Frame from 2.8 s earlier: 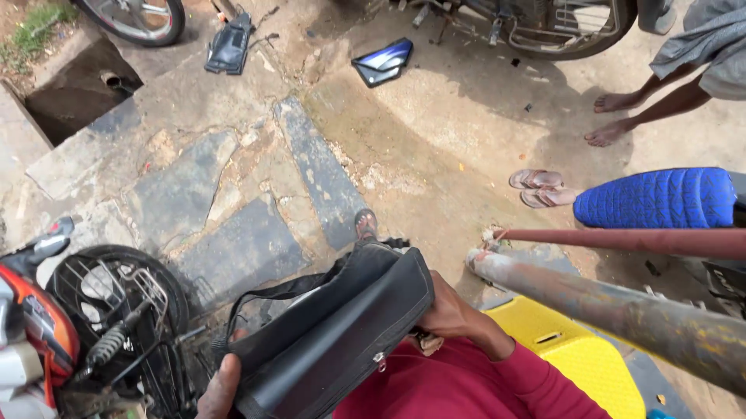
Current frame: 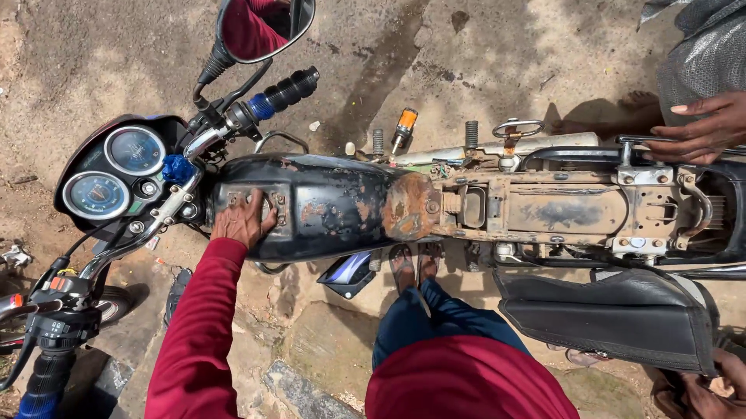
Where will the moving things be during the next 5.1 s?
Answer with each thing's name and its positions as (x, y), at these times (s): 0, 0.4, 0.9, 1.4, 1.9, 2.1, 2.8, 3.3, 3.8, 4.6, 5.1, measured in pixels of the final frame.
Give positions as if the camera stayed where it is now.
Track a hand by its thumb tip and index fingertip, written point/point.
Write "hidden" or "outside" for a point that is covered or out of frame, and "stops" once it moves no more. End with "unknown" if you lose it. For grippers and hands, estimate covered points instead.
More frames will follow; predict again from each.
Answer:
black tank cover with blue patterned flap: hidden (565, 305) (543, 291) (455, 226) (449, 202) (409, 208) (350, 176) (333, 180) (290, 188) (282, 190) (285, 195)
round metal fuel cap: (259, 209) (255, 209) (253, 207) (262, 205) (221, 187) (180, 224) (232, 275) (266, 218) (377, 223) (548, 231) (501, 213)
bundle of tan and black strips: hidden (658, 349) (641, 335) (510, 286) (490, 248) (400, 243) (327, 269) (298, 279) (330, 292) (440, 289) (506, 287)
left hand: (276, 211)/(258, 198) (259, 194)/(223, 203) (271, 201)/(244, 193) (273, 201)/(245, 184) (231, 182)/(209, 176) (154, 220)/(181, 219) (201, 262)/(225, 243) (243, 206)/(260, 198) (269, 209)/(243, 188) (275, 213)/(249, 191) (325, 240)/(304, 213)

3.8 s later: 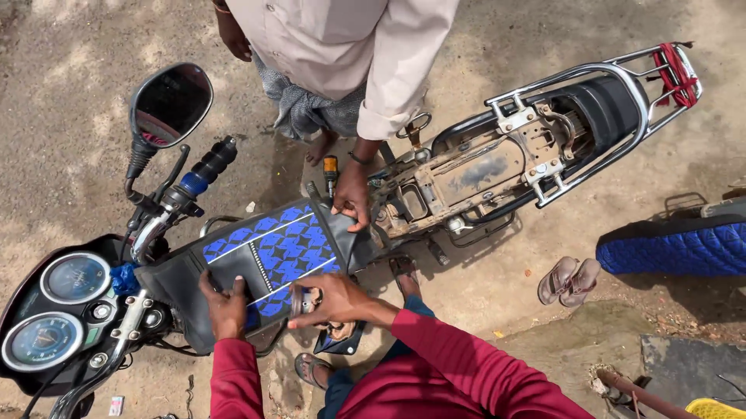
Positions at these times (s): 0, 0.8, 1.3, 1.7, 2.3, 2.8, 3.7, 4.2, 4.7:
black tank cover with blue patterned flap: (251, 270) (243, 276) (248, 276) (254, 274) (254, 274) (254, 274) (254, 274) (250, 276) (287, 266)
round metal fuel cap: (341, 246) (478, 190) (438, 196) stops
bundle of tan and black strips: (324, 314) (415, 267) (465, 241) (425, 295) (375, 348) (338, 336) stops
left hand: (237, 278)/(204, 273) (244, 282)/(211, 273) (300, 272)/(270, 258) (422, 303)/(420, 276) (374, 354)/(364, 343) (335, 344)/(332, 334) (350, 369)/(352, 358) (232, 280)/(197, 272) (232, 279)/(196, 270)
right hand: (297, 323)/(295, 287) (447, 192)/(437, 177) (492, 198)/(465, 207) (471, 249)/(452, 258) (402, 326)/(399, 317) (368, 337)/(369, 337) (357, 327)/(360, 329) (385, 257)/(390, 241) (432, 273)/(437, 276)

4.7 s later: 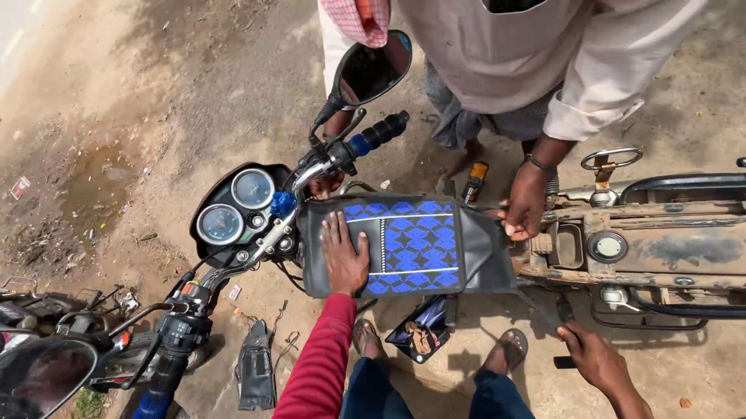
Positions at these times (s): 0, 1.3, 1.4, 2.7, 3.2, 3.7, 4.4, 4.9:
black tank cover with blue patterned flap: (402, 247) (438, 244) (428, 243) (409, 253) (385, 256) (384, 251) (388, 256) (390, 256)
left hand: (360, 234)/(336, 213) (221, 351)/(176, 346) (231, 361)/(188, 357) (327, 248)/(286, 231) (456, 267)/(443, 235) (448, 252)/(448, 224) (432, 280)/(433, 259) (398, 271)/(392, 277)
right hand: (556, 327)/(560, 335) (321, 199)/(322, 194) (318, 198)/(321, 194) (478, 260)/(487, 249) (465, 262)/(478, 242) (481, 256)/(481, 244) (451, 242)/(476, 233) (452, 240)/(472, 228)

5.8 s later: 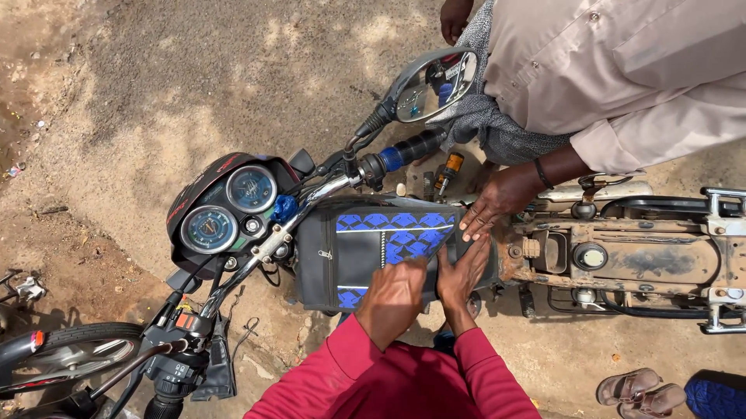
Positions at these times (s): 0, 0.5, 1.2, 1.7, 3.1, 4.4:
black tank cover with blue patterned flap: (387, 254) (371, 252) (370, 253) (368, 257) (402, 252) (401, 253)
left hand: (409, 295)/(417, 274) (303, 364)/(288, 351) (356, 277)/(339, 245) (359, 276)/(342, 241) (380, 320)/(387, 265) (426, 258)/(413, 218)
right hand: (439, 248)/(488, 235) (442, 237)/(491, 233) (442, 243)/(487, 232) (443, 253)/(451, 227) (414, 289)/(417, 264) (512, 291)/(517, 285)

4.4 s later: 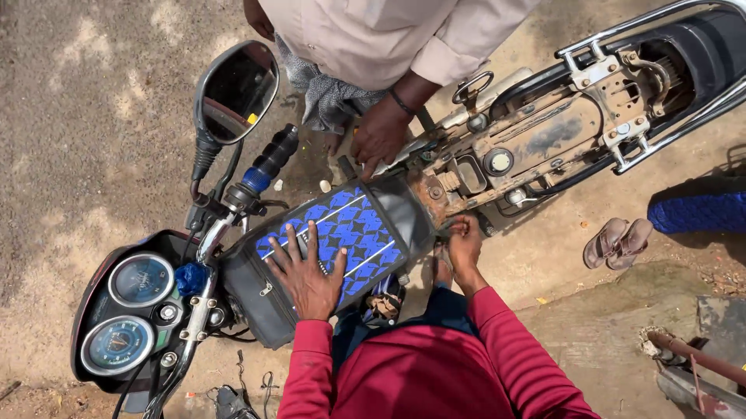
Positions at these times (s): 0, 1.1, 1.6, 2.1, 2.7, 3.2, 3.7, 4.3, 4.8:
black tank cover with blue patterned flap: (326, 256) (350, 236) (300, 241) (314, 238) (342, 240) (325, 247) stops
left hand: (341, 252)/(309, 223) (378, 235)/(349, 212) (447, 201)/(440, 192) (462, 198)/(454, 193) (388, 260)/(382, 240) (281, 280)/(236, 276) (269, 280)/(228, 279) (274, 279)/(230, 277) (275, 280)/(235, 277)
right hand: (448, 229)/(451, 221) (466, 220)/(463, 222) (451, 215)/(458, 215) (462, 218)/(471, 213) (455, 214)/(448, 219) (451, 222)/(446, 223) (450, 218)/(444, 225) (443, 228)/(438, 236) (438, 240)/(436, 239)

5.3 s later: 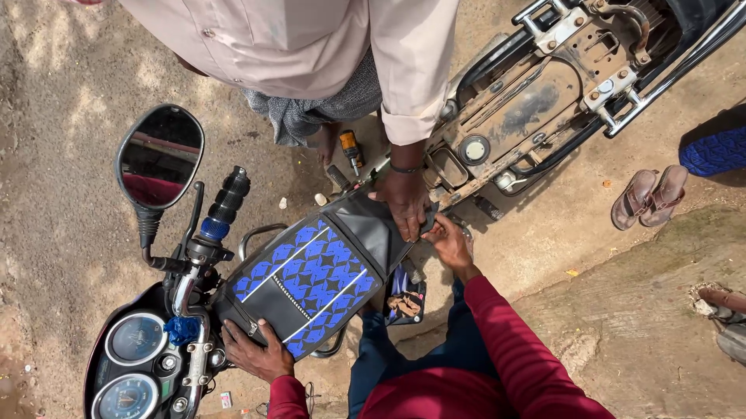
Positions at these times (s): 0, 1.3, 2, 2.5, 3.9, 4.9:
left hand: (261, 319)/(227, 320) (258, 311)/(227, 317) (248, 305)/(222, 318) stops
right hand: (424, 237)/(435, 227) (446, 217)/(423, 209) (437, 216)/(422, 209) (473, 210)/(466, 202) (444, 210)/(462, 217) (423, 206)/(433, 219)

